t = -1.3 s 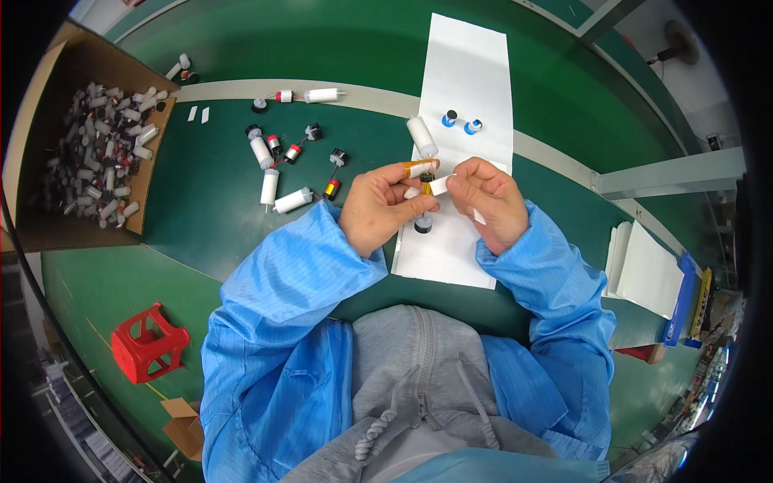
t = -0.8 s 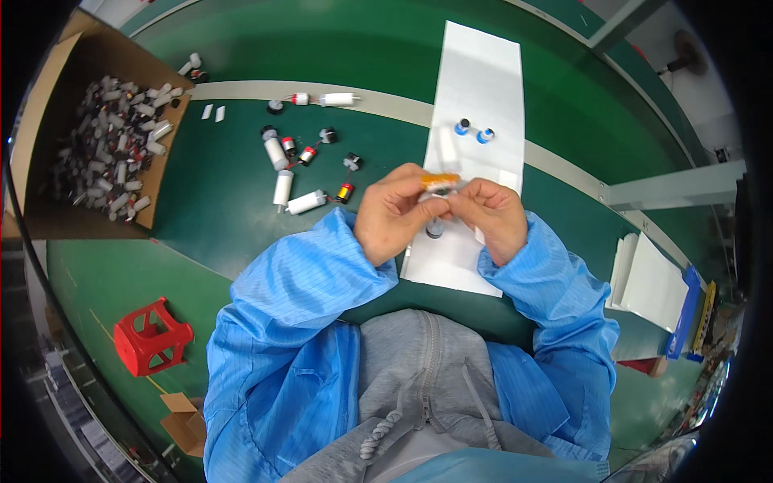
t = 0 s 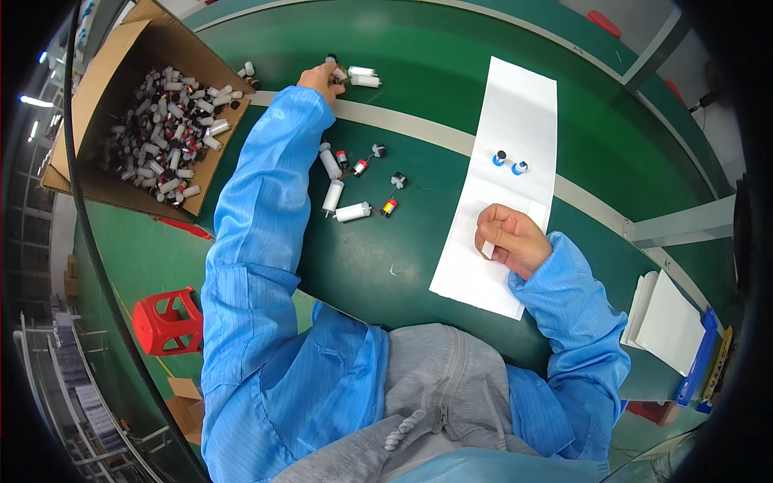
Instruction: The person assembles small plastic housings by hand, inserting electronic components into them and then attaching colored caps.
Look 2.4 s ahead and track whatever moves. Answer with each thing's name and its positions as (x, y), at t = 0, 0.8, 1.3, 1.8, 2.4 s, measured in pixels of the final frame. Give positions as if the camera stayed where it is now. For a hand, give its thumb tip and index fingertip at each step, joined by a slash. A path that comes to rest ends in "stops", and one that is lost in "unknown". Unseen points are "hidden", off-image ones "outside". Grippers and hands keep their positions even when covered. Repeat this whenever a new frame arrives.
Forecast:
red-banded component with white cylinder and black cap: (351, 174) (457, 201) (480, 210) (477, 213) (481, 180)
red-banded component with white cylinder and black cap: (335, 159) (430, 174) (448, 185) (445, 187) (457, 246)
red-banded component with white cylinder and black cap: (349, 81) (414, 101) stops
small white adhesive label: (488, 249) (474, 135) (479, 164) (482, 165) (497, 141)
left hand: (342, 88)/(339, 72) (438, 185)/(448, 160) (441, 192)/(448, 173) (447, 195)/(452, 175) (460, 216)/(462, 213)
right hand: (483, 226)/(480, 228) (466, 228)/(499, 142) (486, 224)/(496, 148) (491, 215)/(496, 156) (502, 187)/(524, 137)

